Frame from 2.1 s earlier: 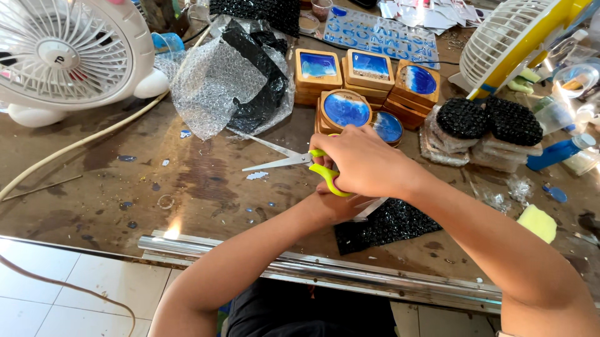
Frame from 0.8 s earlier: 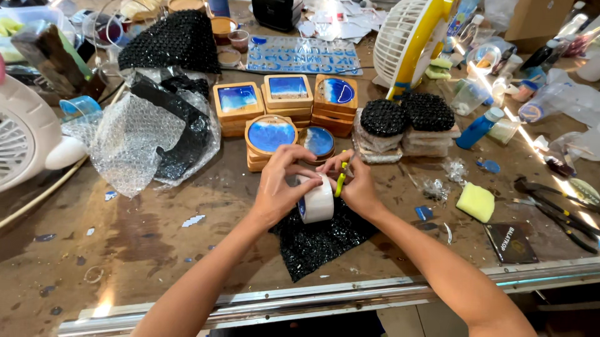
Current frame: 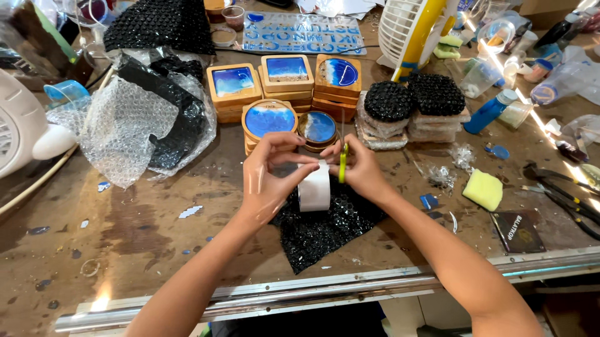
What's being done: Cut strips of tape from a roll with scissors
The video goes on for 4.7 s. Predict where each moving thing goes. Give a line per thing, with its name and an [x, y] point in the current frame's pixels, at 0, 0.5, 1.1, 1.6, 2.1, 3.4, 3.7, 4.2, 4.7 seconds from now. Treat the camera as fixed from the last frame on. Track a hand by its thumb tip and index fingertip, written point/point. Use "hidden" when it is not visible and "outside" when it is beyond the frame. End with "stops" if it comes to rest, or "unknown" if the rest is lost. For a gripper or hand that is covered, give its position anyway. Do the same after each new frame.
scissors with yellow-green handles: [343, 154] [372, 171] [366, 169] [363, 169] [366, 174] [370, 176] [368, 176] [378, 112] [400, 93]
roll of clear tape: [314, 188] [315, 192] [319, 193] [314, 195] [315, 196] [313, 198] stops
left hand: [316, 165]/[298, 144] [325, 171]/[312, 147] [330, 170]/[320, 146] [327, 170]/[313, 147] [328, 174]/[315, 153] [301, 150]/[303, 140] [322, 181]/[310, 127] [327, 185]/[319, 132] [319, 168]/[336, 161]
right hand: [322, 169]/[333, 151] [379, 219]/[368, 162] [370, 214]/[365, 158] [371, 209]/[373, 167] [376, 219]/[372, 165] [377, 216]/[382, 164] [390, 192]/[379, 165] [340, 133]/[363, 116] [358, 110]/[386, 98]

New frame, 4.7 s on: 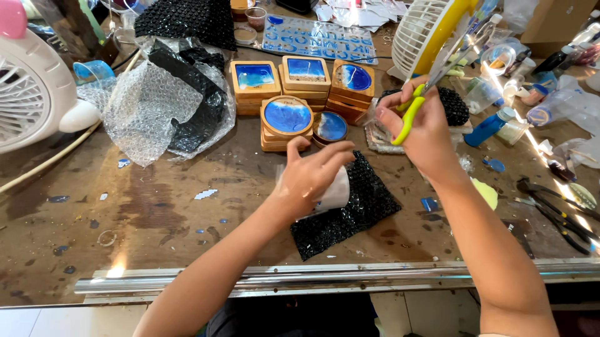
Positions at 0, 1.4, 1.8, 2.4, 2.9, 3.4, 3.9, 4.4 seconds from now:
scissors with yellow-green handles: [419, 96] [374, 137] [377, 156] [377, 172] [373, 171] [369, 172] [370, 172] [371, 176]
left hand: [336, 160]/[354, 154] [331, 168]/[337, 160] [334, 162]/[330, 138] [343, 162]/[344, 144] [345, 165]/[347, 146] [346, 169]/[350, 147] [346, 168]/[351, 147] [349, 170]/[339, 164]
right hand: [379, 109]/[406, 100] [337, 148]/[362, 125] [344, 185]/[362, 156] [379, 214]/[379, 166] [378, 207]/[380, 165] [379, 208]/[382, 167] [380, 206]/[384, 169] [377, 216]/[385, 173]

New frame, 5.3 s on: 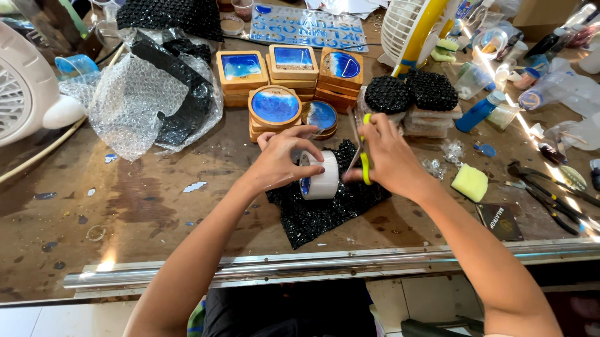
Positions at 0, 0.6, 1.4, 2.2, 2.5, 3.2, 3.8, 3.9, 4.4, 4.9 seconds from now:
scissors with yellow-green handles: [363, 148] [356, 116] [236, 180] [348, 131] [342, 149] [353, 159] [365, 150] [367, 150] [386, 120] [375, 167]
roll of clear tape: [319, 176] [319, 178] [324, 164] [316, 177] [317, 177] [318, 168] [317, 163] [317, 164] [316, 166] [315, 168]
left hand: [324, 170]/[323, 160] [324, 166]/[321, 163] [264, 208]/[277, 169] [321, 163]/[313, 161] [318, 155]/[314, 158] [326, 178]/[316, 135] [331, 158]/[331, 142] [330, 151]/[328, 143] [325, 151]/[324, 143] [326, 147]/[322, 144]
right hand: [339, 181]/[360, 142] [333, 126]/[352, 119] [291, 163]/[275, 138] [312, 157]/[335, 137] [316, 166]/[335, 148] [326, 160]/[349, 163] [333, 148]/[359, 154] [333, 146]/[359, 154] [355, 137]/[370, 122] [370, 212]/[376, 164]

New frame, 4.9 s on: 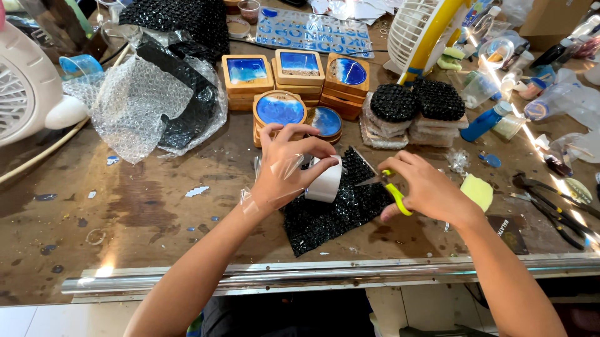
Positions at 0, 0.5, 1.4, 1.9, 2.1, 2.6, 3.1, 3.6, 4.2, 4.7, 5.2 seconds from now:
scissors with yellow-green handles: [383, 178] [363, 173] [371, 179] [367, 178] [366, 177] [389, 111] [407, 106] [282, 186] [269, 208] [272, 215] [397, 131]
left hand: [336, 157]/[331, 155] [337, 159]/[333, 153] [336, 158]/[326, 158] [316, 174]/[332, 130] [324, 171]/[334, 127] [327, 171]/[335, 123] [319, 165]/[339, 134] [326, 163]/[333, 152] [322, 154]/[331, 141] [322, 149]/[332, 134] [324, 166]/[333, 144]
right hand: [377, 224]/[384, 175] [366, 214]/[373, 168] [394, 193]/[390, 179] [388, 197]/[383, 175] [375, 208]/[381, 169] [352, 132]/[376, 115] [359, 119]/[390, 112] [285, 201]/[286, 180] [265, 203]/[273, 189] [250, 208]/[270, 199] [355, 151]/[373, 136]

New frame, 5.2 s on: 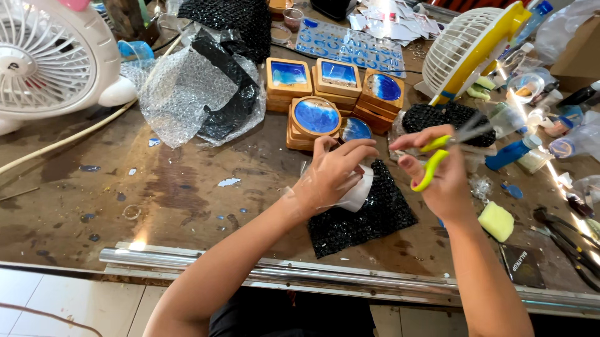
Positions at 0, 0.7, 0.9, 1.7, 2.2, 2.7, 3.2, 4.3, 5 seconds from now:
scissors with yellow-green handles: [444, 146] [429, 193] [403, 183] [389, 178] [412, 190] [391, 180] [392, 178] [385, 185] [399, 136]
left hand: [359, 172]/[374, 151] [367, 175]/[377, 155] [369, 173]/[376, 154] [373, 178]/[377, 165] [371, 172]/[381, 150] [371, 170]/[381, 149] [372, 170]/[382, 151] [355, 187]/[358, 160] [364, 180]/[359, 173]
right hand: [400, 160]/[419, 148] [397, 204]/[413, 186] [368, 203]/[394, 178] [358, 194]/[380, 170] [406, 231]/[415, 185] [391, 222]/[395, 175] [394, 211]/[399, 173] [386, 221]/[396, 175] [368, 144]/[391, 134]

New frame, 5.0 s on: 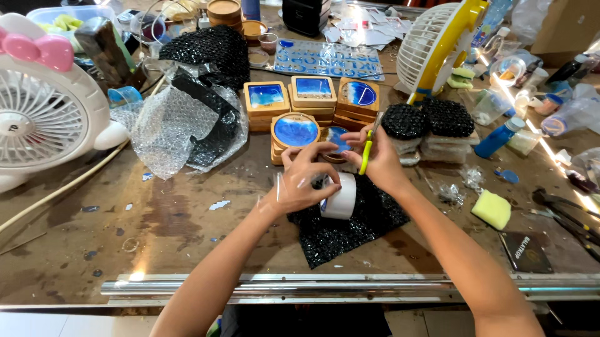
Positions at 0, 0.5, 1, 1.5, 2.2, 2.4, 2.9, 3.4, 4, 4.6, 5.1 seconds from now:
scissors with yellow-green handles: [369, 142] [405, 132] [299, 178] [245, 182] [297, 154] [387, 139] [363, 175] [361, 170] [385, 165] [388, 187] [384, 181]
left hand: [341, 189]/[336, 182] [342, 180]/[336, 177] [333, 163]/[335, 159] [336, 160]/[338, 155] [326, 180]/[327, 169] [336, 170]/[330, 168] [342, 173]/[334, 174] [350, 172]/[344, 176] [352, 168]/[346, 170] [360, 170]/[349, 170] [358, 172]/[346, 171]
right hand: [341, 153]/[361, 141] [371, 141]/[394, 137] [289, 197]/[289, 176] [281, 189]/[273, 173] [282, 171]/[287, 136] [350, 152]/[371, 139] [343, 174]/[362, 169] [346, 172]/[361, 165] [374, 192]/[369, 168] [393, 229]/[391, 183] [391, 217]/[393, 183]

